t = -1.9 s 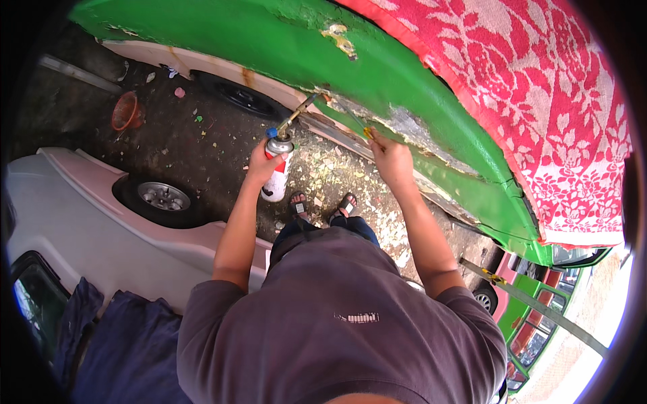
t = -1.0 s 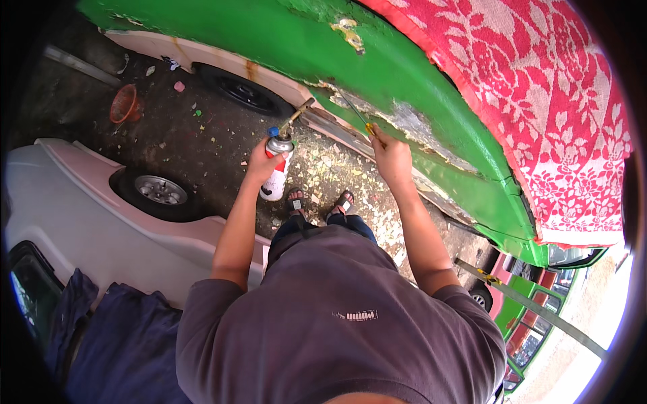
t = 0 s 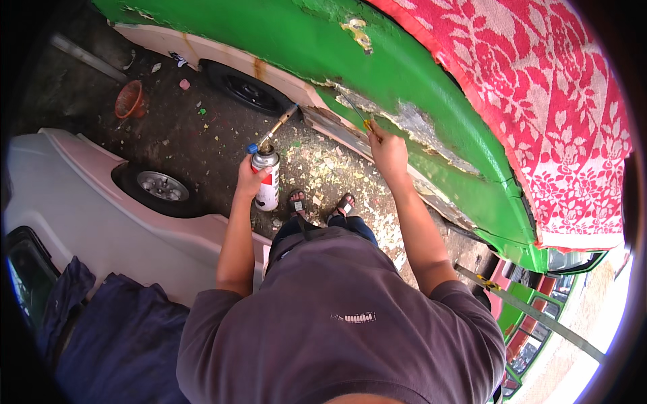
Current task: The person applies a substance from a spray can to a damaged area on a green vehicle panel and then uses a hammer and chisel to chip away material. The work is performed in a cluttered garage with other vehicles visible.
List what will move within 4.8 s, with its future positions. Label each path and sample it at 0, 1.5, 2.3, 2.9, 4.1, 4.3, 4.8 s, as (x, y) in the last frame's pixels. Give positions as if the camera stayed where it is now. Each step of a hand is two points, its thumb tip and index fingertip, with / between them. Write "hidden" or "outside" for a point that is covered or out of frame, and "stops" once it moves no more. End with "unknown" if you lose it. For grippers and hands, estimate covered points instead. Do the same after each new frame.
red and white gas can with torch head: (266, 176) (279, 153) (270, 163) (274, 158) (267, 173) (268, 170) (267, 167)
yellow-handled screwdriver: (365, 122) (359, 117) (354, 114) (357, 116) (355, 114) stops
left hand: (269, 167)/(265, 153) (285, 145)/(282, 132) (276, 154)/(273, 141) (280, 150)/(277, 137) (273, 165)/(269, 151) (272, 163)/(270, 150) (274, 159)/(271, 146)
right hand: (371, 135)/(373, 124) (364, 128)/(368, 118) (358, 126)/(361, 116) (363, 128)/(365, 118) (358, 122)/(359, 113) (356, 121)/(359, 112) (352, 124)/(354, 113)

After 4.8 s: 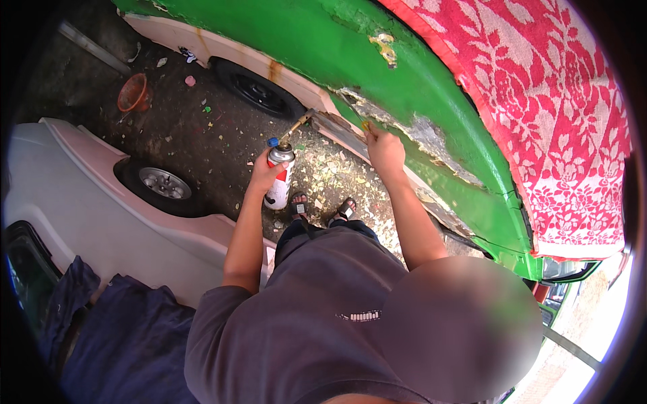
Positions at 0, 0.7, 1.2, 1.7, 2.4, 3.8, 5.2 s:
red and white gas can with torch head: (280, 172) (282, 157) (291, 148) (297, 154) (301, 153) (281, 167) (319, 195)
yellow-handled screwdriver: (365, 123) (365, 125) (386, 140) (390, 148) (398, 155) (372, 113) (399, 155)
left hand: (287, 164)/(284, 151) (289, 149)/(285, 136) (300, 138)/(296, 127) (305, 145)/(302, 133) (310, 141)/(306, 131) (288, 156)/(284, 143) (328, 186)/(316, 171)
right hand: (367, 134)/(368, 124) (369, 135)/(372, 126) (388, 150)/(394, 138) (392, 160)/(397, 149) (401, 167)/(406, 156) (386, 128)/(384, 125) (394, 172)/(396, 171)

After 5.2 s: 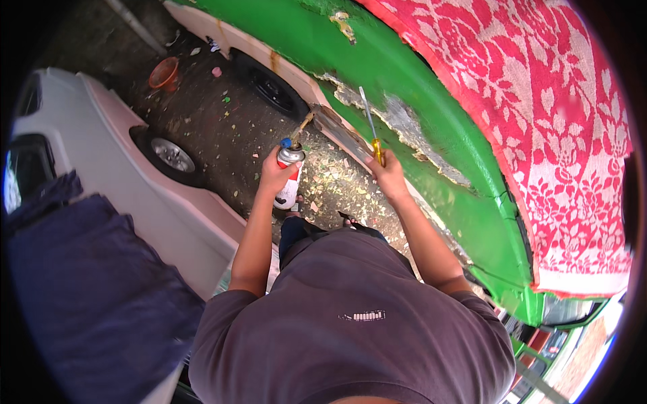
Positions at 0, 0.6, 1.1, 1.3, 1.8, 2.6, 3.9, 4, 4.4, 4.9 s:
red and white gas can with torch head: (290, 172) (336, 222) (339, 245) (341, 250) (339, 249) (338, 236) (302, 341) (301, 341) (298, 339) (298, 337)
yellow-handled screwdriver: (375, 140) (375, 177) (369, 198) (373, 202) (373, 208) (360, 186) (289, 259) (282, 267) (274, 290) (269, 289)
left hand: (299, 164)/(292, 149) (347, 218)/(318, 204) (351, 236)/(323, 227) (353, 240)/(325, 230) (348, 240)/(322, 230) (345, 227)/(318, 223) (301, 327)/(296, 339) (299, 327)/(295, 340) (297, 325)/(293, 339) (302, 322)/(297, 335)
right hand: (367, 157)/(372, 158) (366, 199)/(372, 195) (357, 220)/(366, 216) (359, 224)/(365, 219) (358, 220)/(359, 219) (354, 205)/(356, 203) (304, 263)/(295, 257) (297, 271)/(288, 266) (286, 292)/(277, 288) (282, 290)/(275, 286)

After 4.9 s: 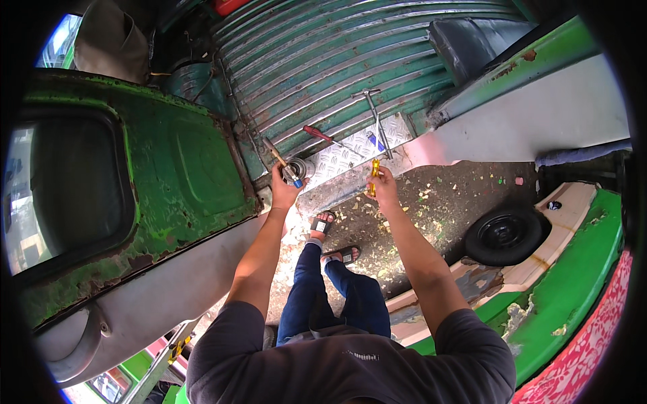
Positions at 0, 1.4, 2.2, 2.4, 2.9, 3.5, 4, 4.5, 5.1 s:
yellow-handled screwdriver: (375, 162) (434, 186) (453, 235) (458, 259) (475, 305) (493, 295) (497, 298) (495, 308) (492, 312)
metal hammer: (377, 119) (372, 122) (388, 177) (414, 218) (478, 285) (508, 291) (511, 298) (506, 309) (489, 332)
left hand: (306, 180)/(284, 163) (375, 121)/(361, 116) (383, 182)/(380, 180) (402, 225)/(398, 222) (457, 290)/(458, 288) (494, 293)/(490, 291) (498, 302)/(496, 303) (496, 309)/(493, 310) (495, 312)/(487, 316)
right hand: (369, 179)/(373, 169) (426, 200)/(433, 192) (443, 248)/(451, 239) (448, 274)/(458, 264) (456, 323)/(470, 318) (483, 319)/(482, 320) (481, 330)/(479, 323) (462, 331)/(461, 326) (475, 334)/(473, 326)

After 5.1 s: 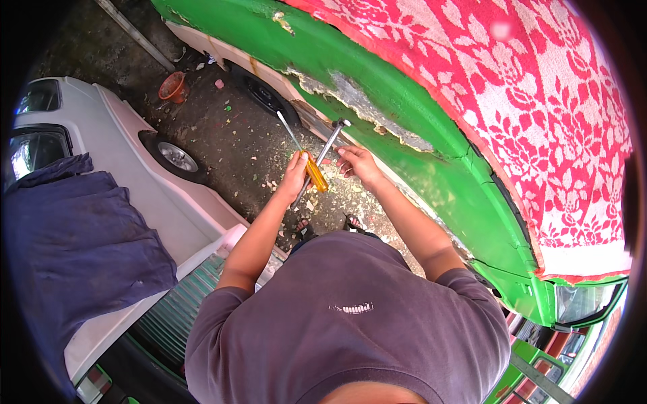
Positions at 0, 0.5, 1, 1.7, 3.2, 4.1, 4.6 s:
yellow-handled screwdriver: (305, 157) (315, 154) (300, 154) (317, 154) (329, 79) (342, 98) (356, 87)
metal hammer: (325, 151) (338, 153) (353, 150) (409, 193) (426, 161) (390, 126) (398, 104)
left hand: (304, 153)/(312, 158) (315, 149)/(319, 154) (302, 152)/(305, 156) (298, 160)/(321, 159) (352, 82)/(348, 74) (362, 101)/(351, 103) (374, 91)/(361, 93)
right hand: (341, 151)/(336, 152) (345, 149)/(342, 151) (357, 145)/(351, 144) (403, 199)/(412, 182) (418, 182)/(419, 171) (396, 156)/(403, 132) (409, 148)/(410, 116)

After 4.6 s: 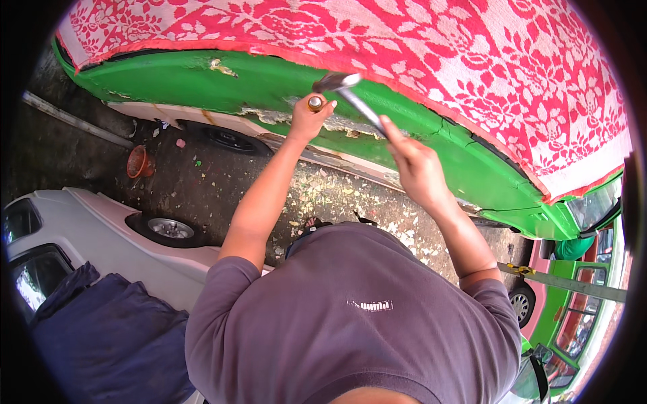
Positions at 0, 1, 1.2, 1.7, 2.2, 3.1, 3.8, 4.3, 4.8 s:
yellow-handled screwdriver: (315, 104) (313, 104) (311, 104) (294, 107) (297, 111) (318, 111) (328, 140) (345, 160) (345, 156)
metal hammer: (365, 110) (353, 106) (357, 93) (357, 110) (383, 106) (367, 101) (385, 117) (404, 136) (403, 160)
left hand: (334, 102)/(323, 108) (331, 104)/(321, 109) (330, 104)/(322, 108) (315, 100)/(305, 108) (319, 106)/(310, 115) (336, 111)/(327, 116) (344, 133)/(331, 139) (359, 151)/(346, 155) (358, 150)/(346, 152)
right hand: (390, 147)/(380, 119) (382, 138)/(373, 107) (382, 134)/(371, 104) (383, 140)/(375, 112) (399, 143)/(397, 117) (387, 143)/(382, 111) (403, 152)/(400, 124) (414, 172)/(415, 148) (414, 191)/(415, 165)

